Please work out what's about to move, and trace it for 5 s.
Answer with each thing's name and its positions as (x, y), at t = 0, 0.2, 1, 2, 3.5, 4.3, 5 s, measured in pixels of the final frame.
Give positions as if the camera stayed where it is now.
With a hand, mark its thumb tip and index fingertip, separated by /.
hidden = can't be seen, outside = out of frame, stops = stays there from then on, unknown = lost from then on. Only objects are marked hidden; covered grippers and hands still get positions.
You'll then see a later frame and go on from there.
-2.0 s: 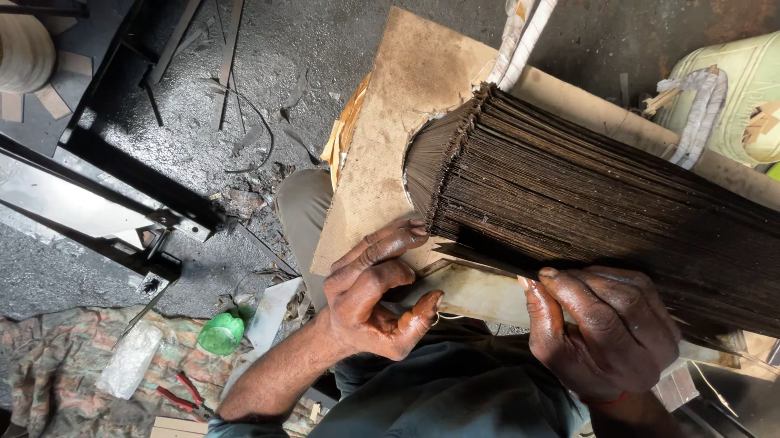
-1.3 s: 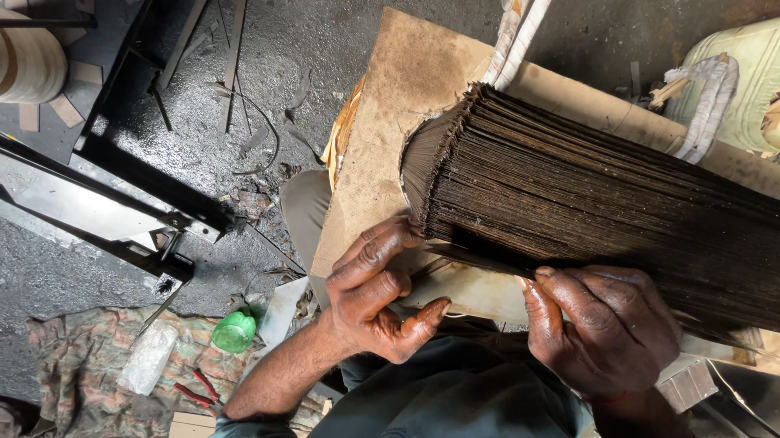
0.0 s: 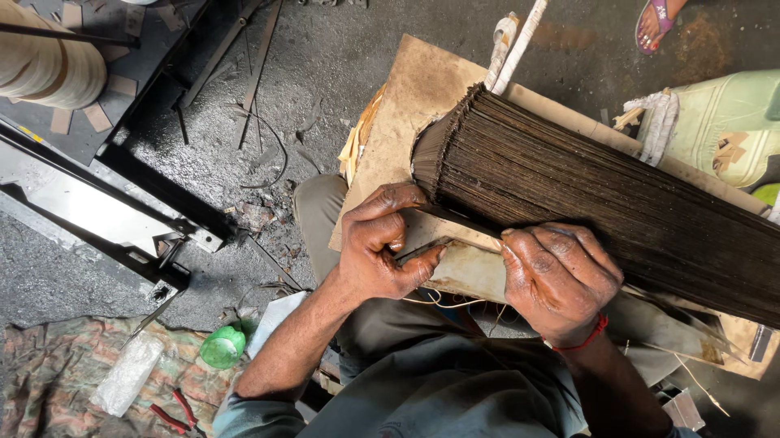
thin notched steel lamination strip: (585, 262) (589, 265) (591, 283) (591, 280) (573, 272) (601, 262) hidden
left hand: (436, 253)/(385, 249) (432, 252)/(384, 250) (407, 196)/(385, 182) (405, 211)/(358, 186) (497, 247)/(501, 261) (493, 244)/(499, 241) (487, 233)/(464, 237)
right hand: (508, 240)/(510, 231) (503, 233)/(504, 226) (654, 309)/(664, 316) (650, 304)/(669, 317) (657, 315)/(654, 314) (690, 309)/(694, 304) (689, 314)/(695, 326)

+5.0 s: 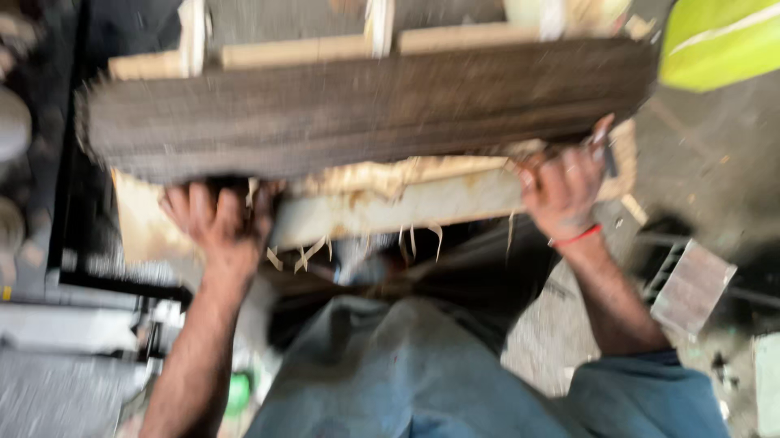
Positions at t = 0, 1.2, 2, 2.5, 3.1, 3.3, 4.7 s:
thin notched steel lamination strip: (396, 212) (396, 212) (396, 212) (396, 212) (376, 208) (376, 207) (383, 276)
left hand: (271, 186)/(241, 198) (462, 161)/(466, 133) (443, 207)/(464, 158) (428, 208)/(449, 167) (360, 228)/(365, 174) (362, 225)/(356, 166) (352, 290)/(345, 245)
right hand: (528, 164)/(539, 172) (559, 132)/(558, 117) (483, 165)/(522, 125) (470, 167)/(524, 123) (403, 219)/(393, 171) (399, 218)/(384, 174) (435, 265)/(425, 248)

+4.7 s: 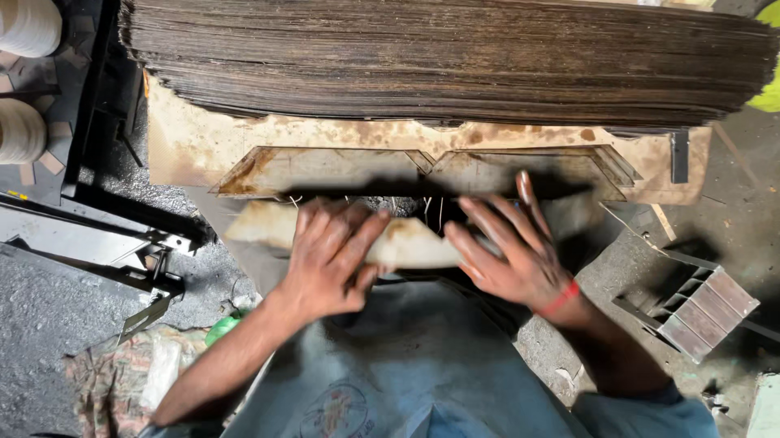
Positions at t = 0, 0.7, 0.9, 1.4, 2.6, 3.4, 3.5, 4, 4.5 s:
thin notched steel lamination strip: (420, 247) (433, 156) (465, 156) (497, 127) (503, 126) (435, 121) (434, 122) stops
left hand: (377, 257)/(381, 208) (412, 178)/(447, 152) (520, 185)/(553, 157) (569, 149)/(611, 118) (627, 156)/(660, 119) (409, 130)/(415, 103) (412, 132)/(416, 110) (413, 131)/(413, 127) (396, 143)/(398, 139)
right hand: (467, 247)/(462, 226) (624, 209)/(625, 199) (619, 177)/(655, 169) (637, 147)/(665, 146) (647, 154)/(673, 149) (632, 139)/(632, 137) (632, 140)/(633, 138) (626, 145)/(635, 141) (597, 137)/(619, 139)

